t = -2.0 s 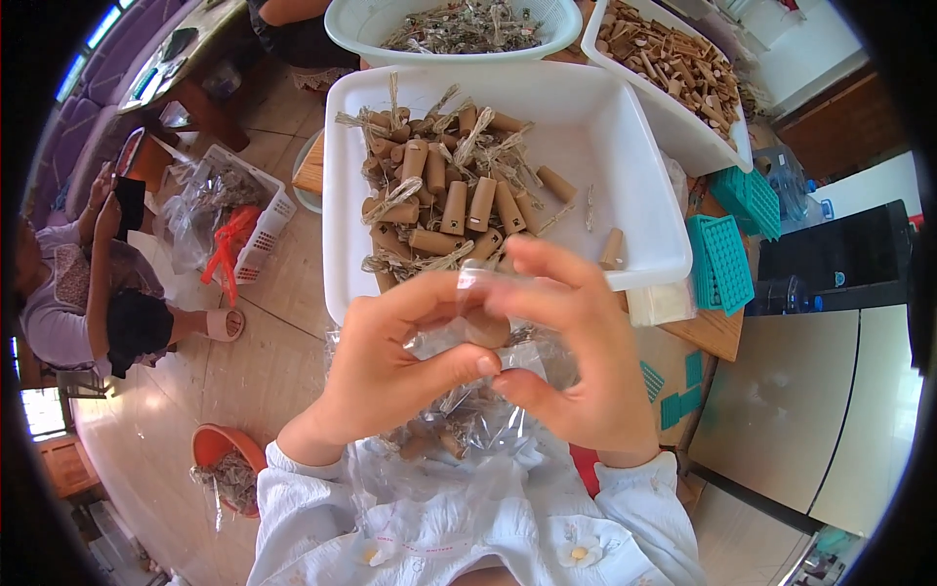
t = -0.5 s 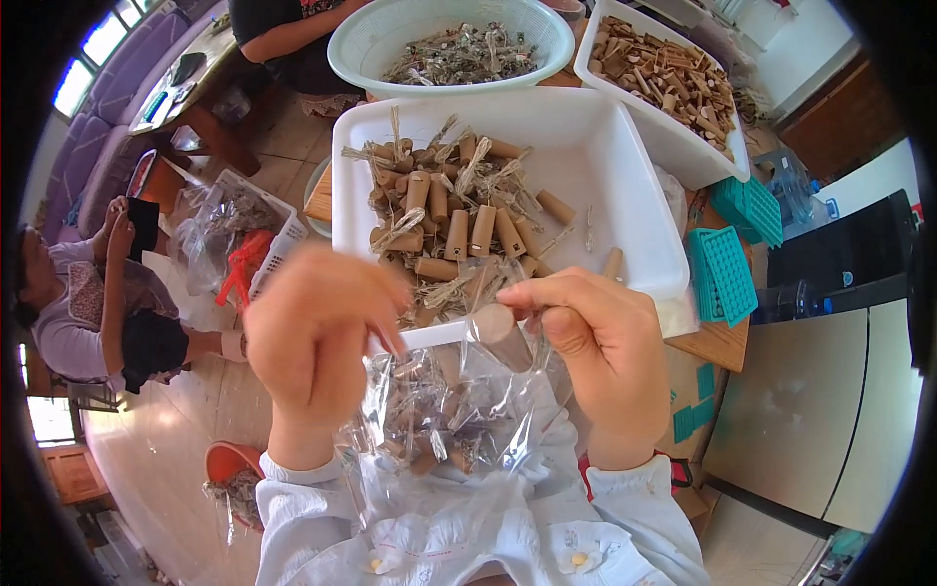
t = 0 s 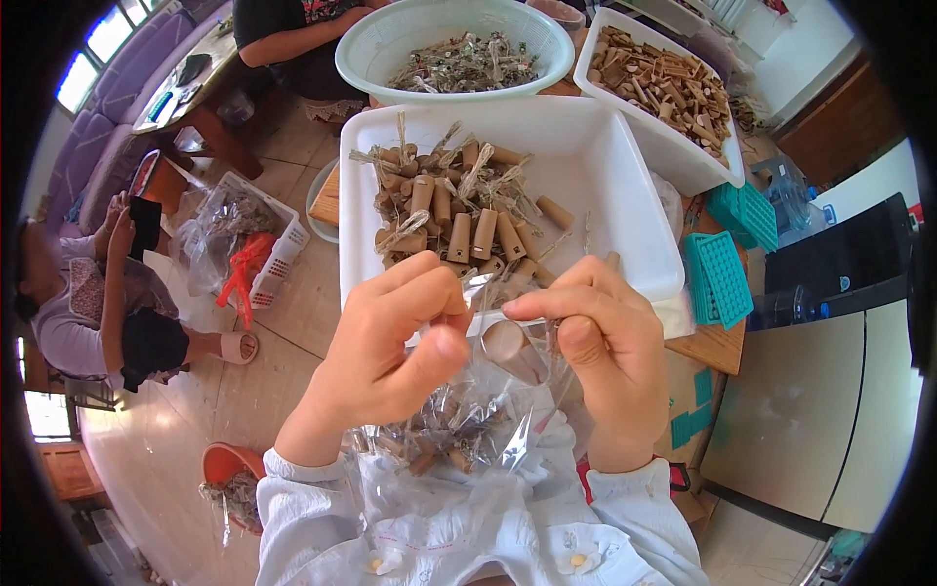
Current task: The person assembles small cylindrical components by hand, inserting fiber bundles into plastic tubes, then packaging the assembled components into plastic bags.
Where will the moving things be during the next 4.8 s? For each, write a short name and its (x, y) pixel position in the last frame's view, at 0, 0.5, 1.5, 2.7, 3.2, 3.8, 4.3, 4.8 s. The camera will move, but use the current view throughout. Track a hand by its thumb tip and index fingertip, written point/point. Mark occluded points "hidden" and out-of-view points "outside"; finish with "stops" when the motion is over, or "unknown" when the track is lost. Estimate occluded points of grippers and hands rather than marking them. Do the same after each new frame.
small clear bag containing a cork-shaped tube: (508, 337) (523, 386) (456, 471) hidden hidden hidden hidden hidden
small clear zip bag: hidden hidden hidden hidden hidden (673, 237) (382, 385) (363, 387)
large clear bag of packaged tubes: (447, 428) (447, 428) (431, 401) (437, 422) stops
left hand: (458, 321)/(451, 326) (476, 353)/(463, 353) (427, 465)/(405, 451) (277, 394)/(277, 393) (267, 358)/(268, 356) (267, 267)/(268, 237) (420, 434)/(459, 348) (407, 366)/(414, 359)
right hand: (547, 327)/(521, 305) (583, 351)/(535, 361) (445, 503)/(425, 508) (653, 348)/(667, 316) (663, 333)/(672, 307) (692, 269)/(693, 244) (459, 411)/(414, 417) (556, 219)/(567, 207)

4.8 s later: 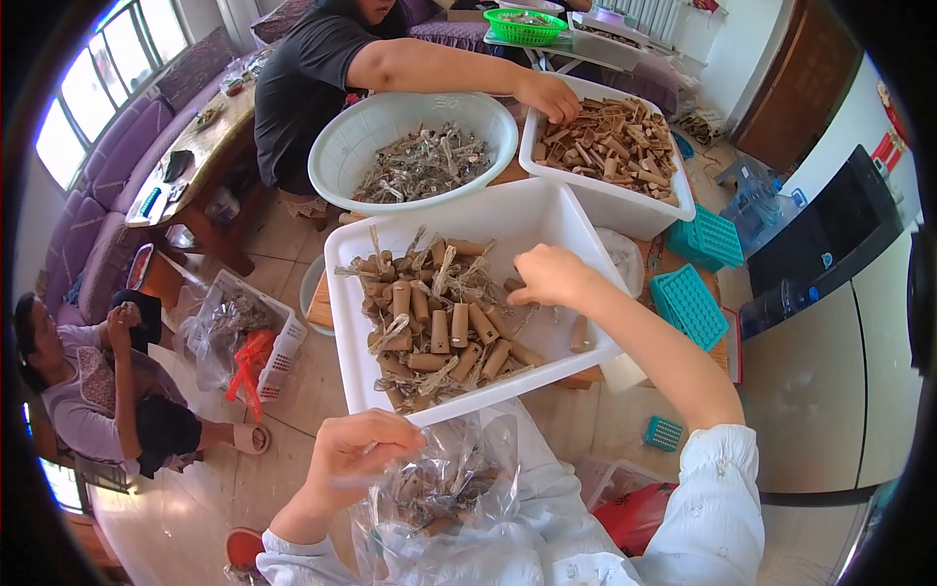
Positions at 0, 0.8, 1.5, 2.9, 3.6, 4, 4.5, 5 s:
brown cork-shaped tube with wire bundle: (518, 287) (533, 310) (505, 364) (498, 369) (468, 340) (458, 353) (475, 361) (478, 375)
small clear zip bag: (373, 466) (422, 428) (454, 446) (464, 387) (457, 362) (448, 359) (459, 362) (459, 364)
left hand: (406, 445)/(412, 439) (445, 406)/(450, 390) (446, 407)/(452, 397) (463, 404)/(448, 391) (475, 384)/(469, 361) (467, 370)/(470, 344) (471, 373)/(475, 342) (473, 387)/(475, 332)
right hand: (524, 294)/(533, 280) (555, 317)/(543, 292) (533, 379)/(505, 339) (505, 341)/(531, 342) (464, 348)/(470, 312) (464, 379)/(460, 338) (470, 387)/(483, 365) (493, 396)/(482, 325)

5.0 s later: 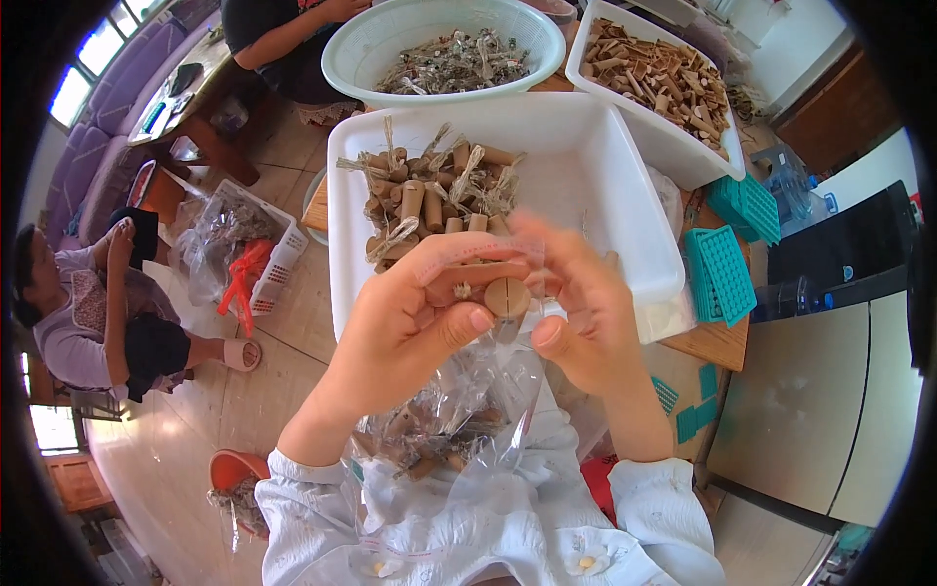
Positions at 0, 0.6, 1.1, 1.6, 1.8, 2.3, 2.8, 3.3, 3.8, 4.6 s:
brown cork-shaped tube with wire bundle: (507, 299) (504, 311) (516, 320) (530, 330) (522, 341) (512, 345) (522, 382) (534, 322) (549, 323) (527, 466)
small clear zip bag: (483, 281) (479, 301) (483, 327) (518, 314) (508, 325) (503, 342) (516, 368) (534, 325) (543, 326) (522, 466)
left hand: (497, 313)/(509, 243) (480, 315)/(457, 254) (456, 323)/(469, 304) (375, 294)/(388, 306) (421, 330)/(437, 330) (482, 325)/(474, 330) (464, 318)/(487, 309) (427, 320)/(418, 352) (405, 312)/(397, 331) (537, 494)/(479, 440)
right hand: (523, 329)/(518, 235) (522, 295)/(513, 286) (493, 340)/(489, 326) (571, 304)/(551, 298) (564, 312)/(535, 307) (544, 326)/(524, 307) (581, 325)/(580, 344) (532, 330)/(582, 330) (587, 260)/(585, 252) (502, 481)/(550, 508)

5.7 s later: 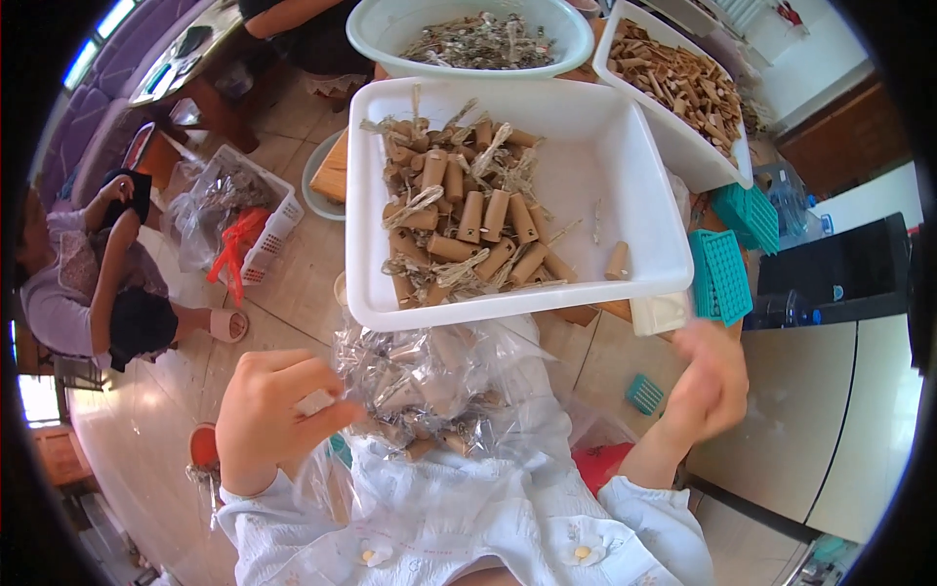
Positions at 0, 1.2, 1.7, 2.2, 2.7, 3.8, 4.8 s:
brown cork-shaped tube with wire bundle: (618, 261) (618, 261) (618, 261) (618, 261) (618, 261) (599, 257) (577, 270)
small clear zip bag: hidden (691, 289) (529, 402) (505, 380) (512, 421) (488, 412) (472, 288)
large clear bag of packaged tubes: (425, 396) (461, 400) stops
left hand: (349, 417)/(317, 408) (287, 442)/(291, 415) (542, 417)/(569, 377) (508, 403)/(525, 358) (489, 435)/(518, 389) (454, 410)/(463, 392) (472, 317)/(471, 275)
right hand: (676, 377)/(670, 345) (691, 325)/(696, 301) (560, 447)/(540, 415) (632, 232)/(610, 203) (609, 238)/(602, 234) (606, 265)/(589, 262) (593, 280)/(570, 238)

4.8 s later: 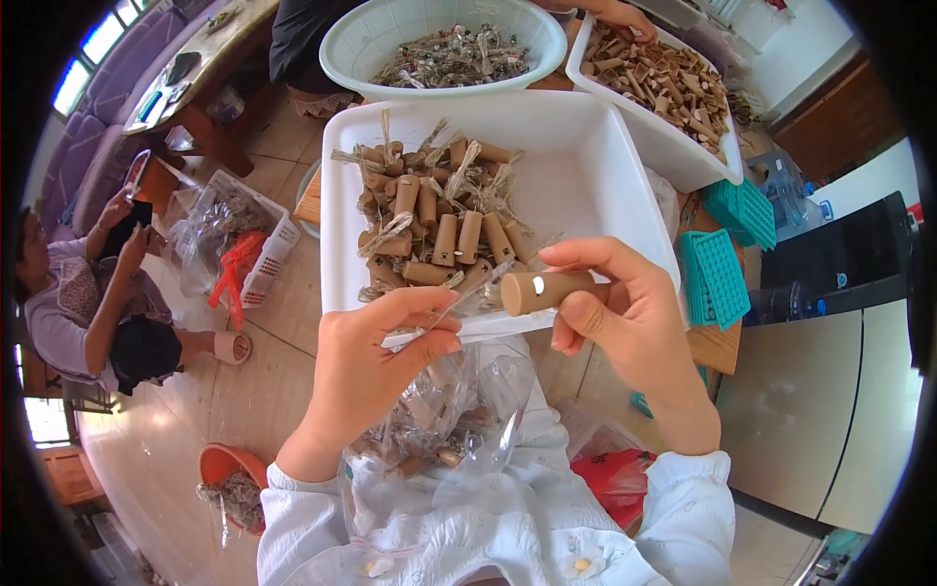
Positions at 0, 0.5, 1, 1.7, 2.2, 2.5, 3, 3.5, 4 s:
brown cork-shaped tube with wire bundle: (546, 290) (514, 314) (499, 332) (440, 340) (442, 351) (442, 335) (443, 319) (450, 335) hidden
small clear zip bag: (447, 311) (458, 335) (464, 346) (445, 340) (452, 337) (459, 320) (451, 300) (447, 294) (452, 292)
left hand: (448, 339)/(445, 298) (487, 356)/(486, 290) (492, 362)/(485, 294) (477, 360)/(476, 311) (467, 380)/(467, 290) (469, 365)/(474, 277) (479, 369)/(427, 282) (470, 324)/(458, 295) (445, 320)/(474, 286)
right hand: (563, 300)/(541, 256) (541, 319)/(531, 292) (508, 341)/(508, 306) (468, 404)/(461, 341) (475, 396)/(466, 345) (495, 350)/(503, 267) (494, 303)/(486, 292) (482, 299)/(481, 291) (482, 316)/(487, 305)

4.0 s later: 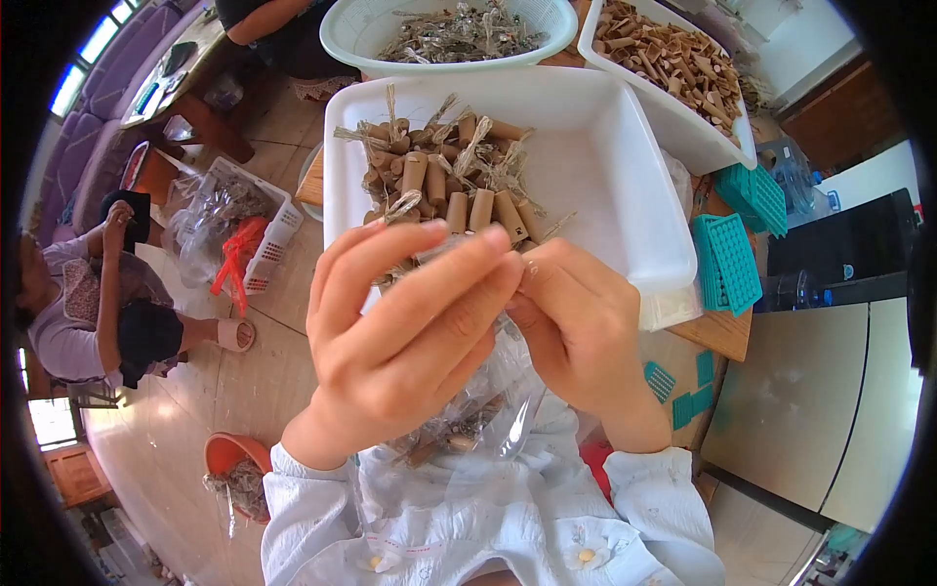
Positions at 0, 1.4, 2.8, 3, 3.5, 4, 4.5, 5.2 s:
brown cork-shaped tube with wire bundle: hidden hidden (509, 360) (511, 387) (501, 372) (438, 483) hidden hidden
small clear zip bag: (468, 271) (450, 326) (490, 344) (503, 375) (485, 370) (427, 485) hidden hidden
large clear bag of packaged tubes: (451, 425) (451, 425) (451, 425) (451, 425) (451, 425) (429, 407) stops
left hand: (461, 301)/(494, 264) (439, 300)/(426, 293) (452, 348)/(450, 334) (460, 349)/(445, 343) (457, 379)/(429, 380) (384, 425)/(366, 420) (344, 398)/(311, 381) (299, 255)/(306, 235)
right hand: (500, 296)/(506, 286) (482, 341)/(472, 315) (530, 347)/(513, 328) (546, 362)/(527, 341) (508, 389)/(577, 387) (453, 515)/(471, 512) (561, 242)/(564, 215) (532, 211)/(533, 193)

